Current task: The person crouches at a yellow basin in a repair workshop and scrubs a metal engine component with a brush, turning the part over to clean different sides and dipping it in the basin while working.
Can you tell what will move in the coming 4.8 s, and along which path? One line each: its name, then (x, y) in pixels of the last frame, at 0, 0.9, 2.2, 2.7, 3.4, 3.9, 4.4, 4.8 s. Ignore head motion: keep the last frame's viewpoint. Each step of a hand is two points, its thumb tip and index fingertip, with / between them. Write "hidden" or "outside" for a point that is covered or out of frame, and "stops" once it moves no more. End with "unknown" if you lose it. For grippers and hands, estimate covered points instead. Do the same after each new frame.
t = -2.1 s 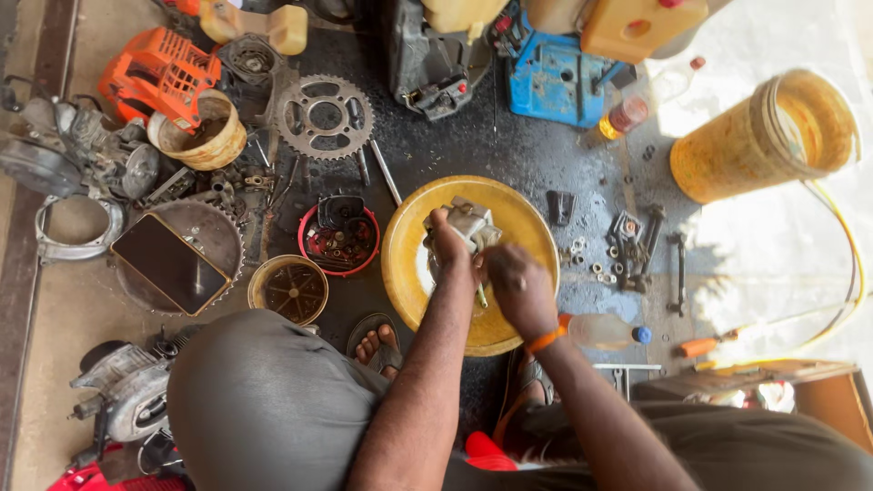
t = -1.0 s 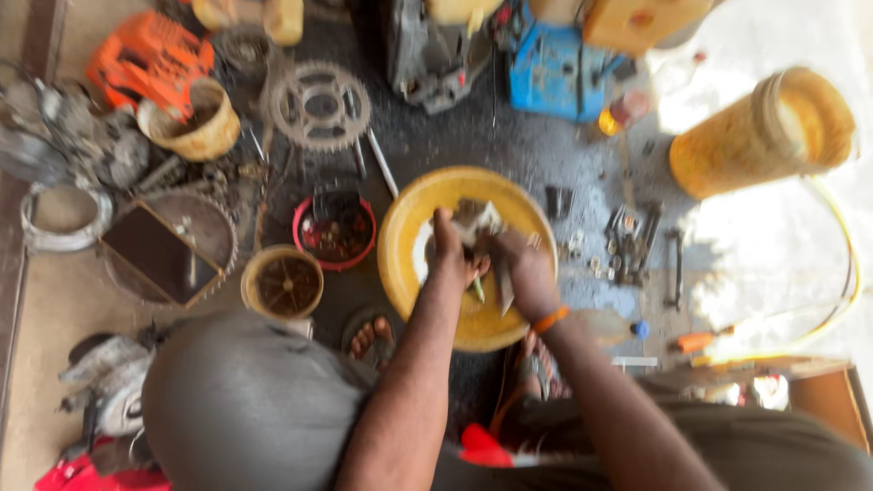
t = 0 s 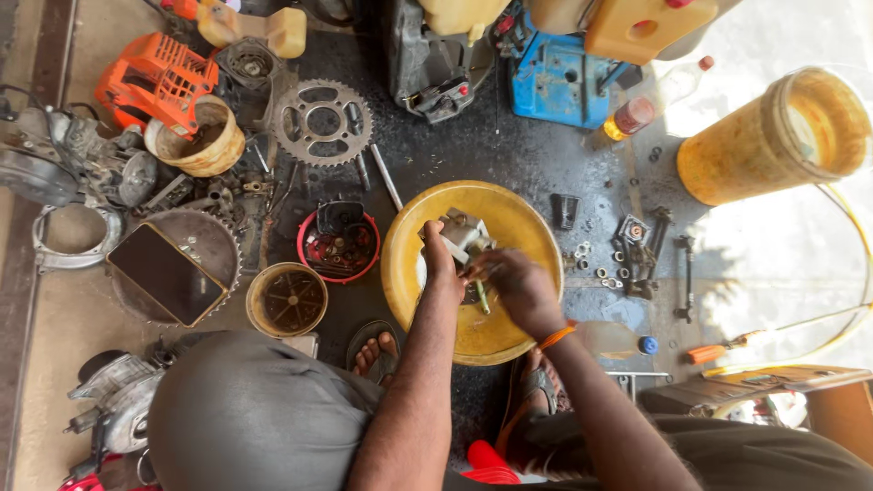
grey metal engine component: (461, 240) (463, 205) (460, 245) (466, 233) (472, 248) (473, 248) (471, 241) (459, 236)
black-handled paintbrush: (488, 267) (538, 248) (506, 275) (525, 272) (522, 264) (509, 277) (519, 262) (506, 258)
left hand: (438, 221)/(452, 227) (434, 192)/(455, 184) (427, 233)/(459, 232) (437, 217)/(456, 218) (446, 237)/(473, 238) (450, 240)/(476, 242) (440, 238)/(471, 246) (426, 229)/(462, 230)
right hand: (488, 277)/(483, 266) (529, 233)/(519, 228) (491, 272)/(489, 263) (504, 270)/(501, 253) (515, 257)/(504, 245) (501, 267)/(487, 249) (506, 249)/(504, 235) (502, 261)/(492, 241)

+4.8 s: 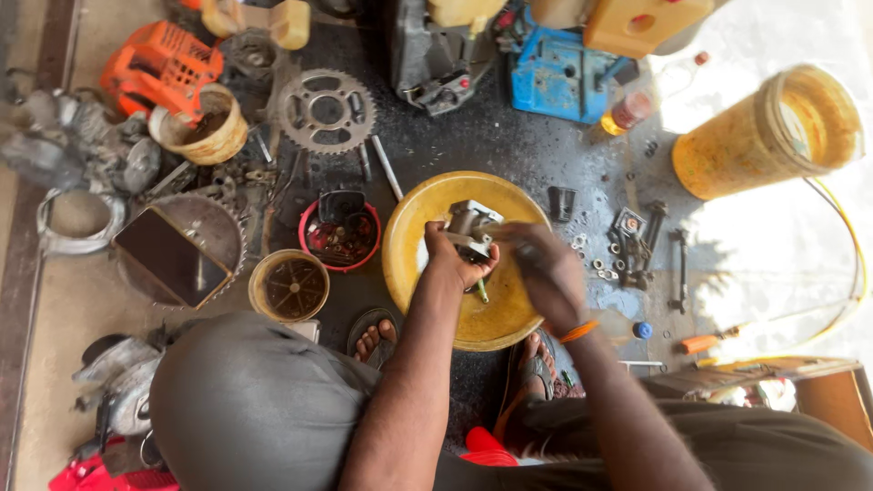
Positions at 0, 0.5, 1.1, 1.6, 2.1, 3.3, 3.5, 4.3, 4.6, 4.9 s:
grey metal engine component: (472, 229) (467, 219) (460, 224) (462, 199) (465, 203) (466, 240) (464, 244) (471, 246) (469, 239) (476, 235)
black-handled paintbrush: (521, 248) (502, 254) (516, 248) (502, 252) (478, 274) (508, 247) (527, 237) (522, 235) (525, 238) (519, 247)
left hand: (441, 223)/(474, 224) (440, 221)/(474, 211) (431, 227)/(468, 225) (446, 199)/(454, 185) (436, 200)/(481, 195) (434, 232)/(482, 240) (434, 238)/(477, 243) (445, 235)/(485, 242) (443, 230)/(480, 238) (443, 229)/(488, 239)
right hand: (517, 251)/(508, 234) (497, 258)/(485, 249) (509, 248)/(506, 237) (488, 244)/(486, 241) (467, 285)/(474, 290) (505, 243)/(504, 231) (507, 241)/(500, 230) (513, 239)/(507, 233) (514, 244)/(508, 236) (515, 248)/(514, 233)

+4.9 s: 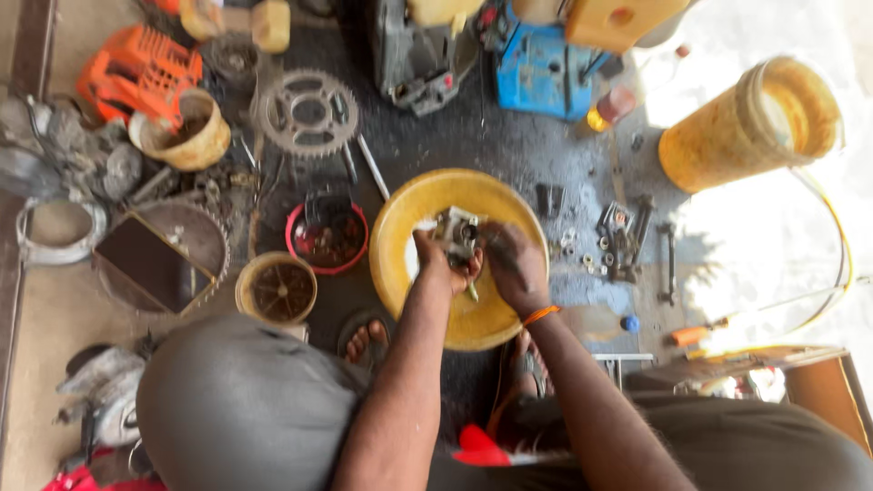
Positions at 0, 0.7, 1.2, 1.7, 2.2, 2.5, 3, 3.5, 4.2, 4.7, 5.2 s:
grey metal engine component: (457, 235) (454, 229) (486, 226) (499, 248) (457, 225) (452, 200) (446, 216) (456, 232) (461, 227) (457, 225) (451, 231)
black-handled paintbrush: (496, 245) (520, 244) (551, 248) (559, 264) (528, 253) (464, 273) (534, 222) (502, 252) (484, 265) (491, 250) (502, 255)
left hand: (425, 229)/(470, 238) (422, 224)/(467, 227) (461, 217)/(484, 223) (494, 229)/(457, 234) (434, 215)/(455, 217) (426, 196)/(446, 190) (424, 209)/(444, 205) (433, 222)/(461, 216) (441, 215)/(464, 220) (439, 209)/(462, 204) (425, 215)/(448, 212)
right hand: (493, 247)/(491, 232) (507, 246)/(505, 239) (540, 232)/(523, 233) (528, 257)/(520, 254) (517, 239)/(507, 243) (456, 276)/(455, 267) (505, 223)/(499, 217) (484, 251)/(476, 240) (483, 258)/(465, 241) (485, 255)/(473, 239) (488, 248)/(477, 239)

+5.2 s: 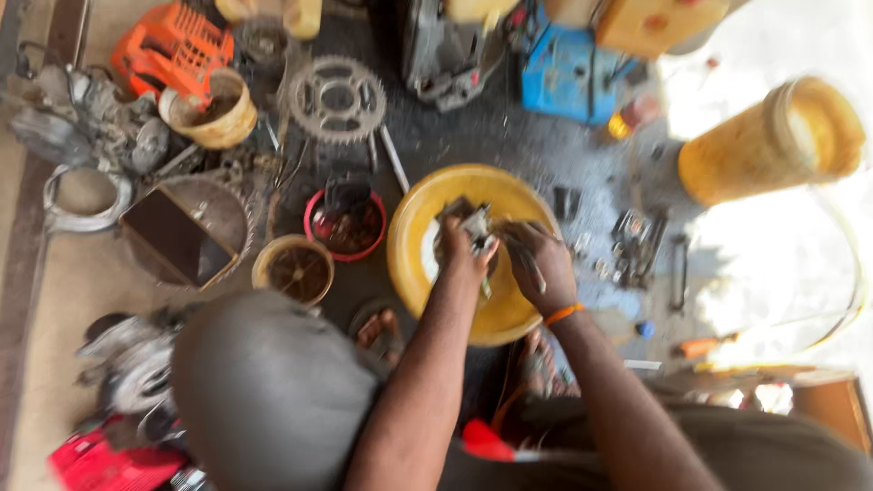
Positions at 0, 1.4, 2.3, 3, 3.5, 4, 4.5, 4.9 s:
grey metal engine component: (468, 225) (485, 237) (484, 225) (476, 202) (470, 203) (457, 200) (462, 197) (477, 210)
black-handled paintbrush: (520, 251) (513, 258) (516, 247) (509, 245) (507, 244) (509, 248) (499, 263) (530, 228)
left hand: (444, 208)/(465, 207) (471, 212)/(451, 256) (463, 213)/(485, 220) (460, 202)/(469, 200) (451, 201)/(462, 197) (441, 198)/(458, 192) (446, 195)/(462, 193) (462, 209)/(470, 208)
right hand: (506, 244)/(496, 235) (509, 245)/(500, 226) (507, 243)/(498, 228) (503, 251)/(499, 232) (498, 246)/(492, 230) (498, 242)/(498, 239) (489, 268)/(482, 262) (509, 227)/(509, 206)

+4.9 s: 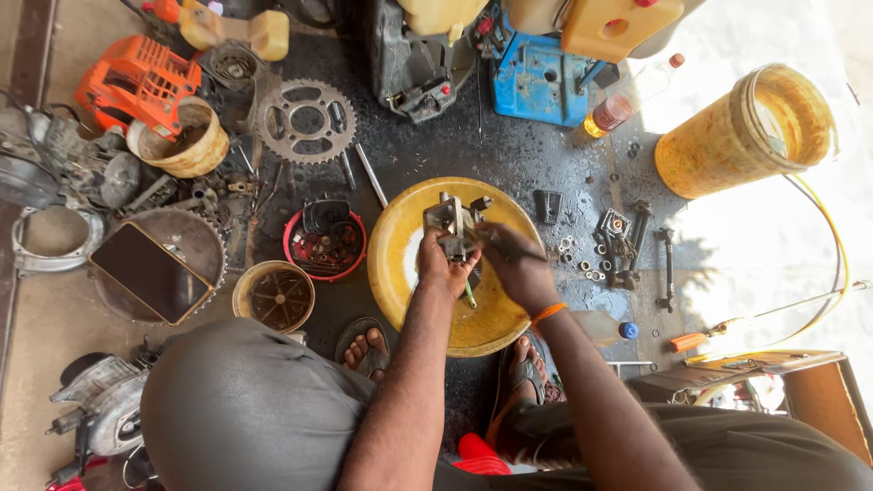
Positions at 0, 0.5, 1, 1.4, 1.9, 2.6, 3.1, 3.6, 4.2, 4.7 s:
grey metal engine component: (454, 226) (456, 249) (465, 247) (463, 236) (459, 238) (480, 249) (468, 243) (453, 227) (439, 226) (456, 235)
black-handled paintbrush: (505, 244) (495, 250) (501, 248) (489, 262) (494, 258) (513, 239) (495, 271) (533, 257) (480, 269) (501, 252)
left hand: (439, 227)/(448, 225) (436, 234)/(458, 237) (445, 232)/(466, 241) (441, 231)/(462, 236) (443, 235)/(467, 240) (462, 239)/(479, 244) (450, 230)/(475, 236) (433, 219)/(450, 219) (426, 217)/(430, 219) (449, 228)/(433, 218)
right hand: (484, 245)/(483, 224) (483, 246)/(477, 231) (488, 249)/(485, 236) (487, 254)/(478, 236) (488, 248)/(482, 237) (496, 247)/(497, 248) (495, 269)/(487, 253) (516, 254)/(506, 242) (468, 272)/(465, 269) (490, 258)/(481, 245)

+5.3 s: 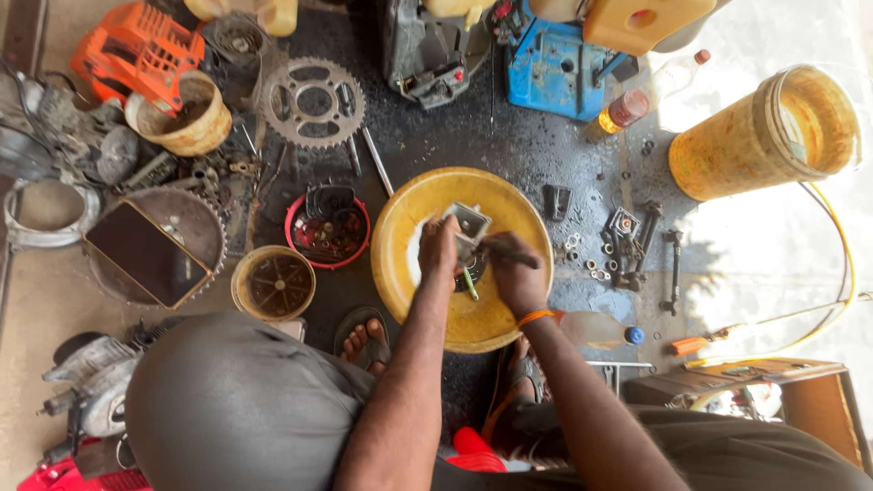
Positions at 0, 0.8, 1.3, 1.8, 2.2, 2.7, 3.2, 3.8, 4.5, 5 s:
grey metal engine component: (465, 230) (434, 208) (456, 208) (472, 217) (504, 265) (484, 229) (461, 207) (479, 207) (503, 213) (511, 221)
green toothbrush: (468, 281) (462, 257) (466, 270) (498, 271) (532, 272) (507, 261) (468, 281) (516, 273) (508, 264) (505, 259)
left hand: (454, 222)/(444, 225) (431, 198)/(408, 202) (450, 200)/(429, 196) (462, 203)/(457, 202) (502, 238)/(496, 234) (452, 203)/(485, 206) (421, 188)/(453, 187) (436, 193)/(465, 190) (468, 198)/(497, 194) (475, 197)/(509, 199)
right hand: (494, 245)/(488, 239) (463, 289)/(467, 286) (458, 289)/(465, 276) (507, 286)/(492, 292) (537, 245)/(511, 268) (529, 232)/(494, 253) (470, 284)/(478, 289) (533, 294)/(519, 302) (518, 282)/(524, 285) (521, 285)/(526, 287)

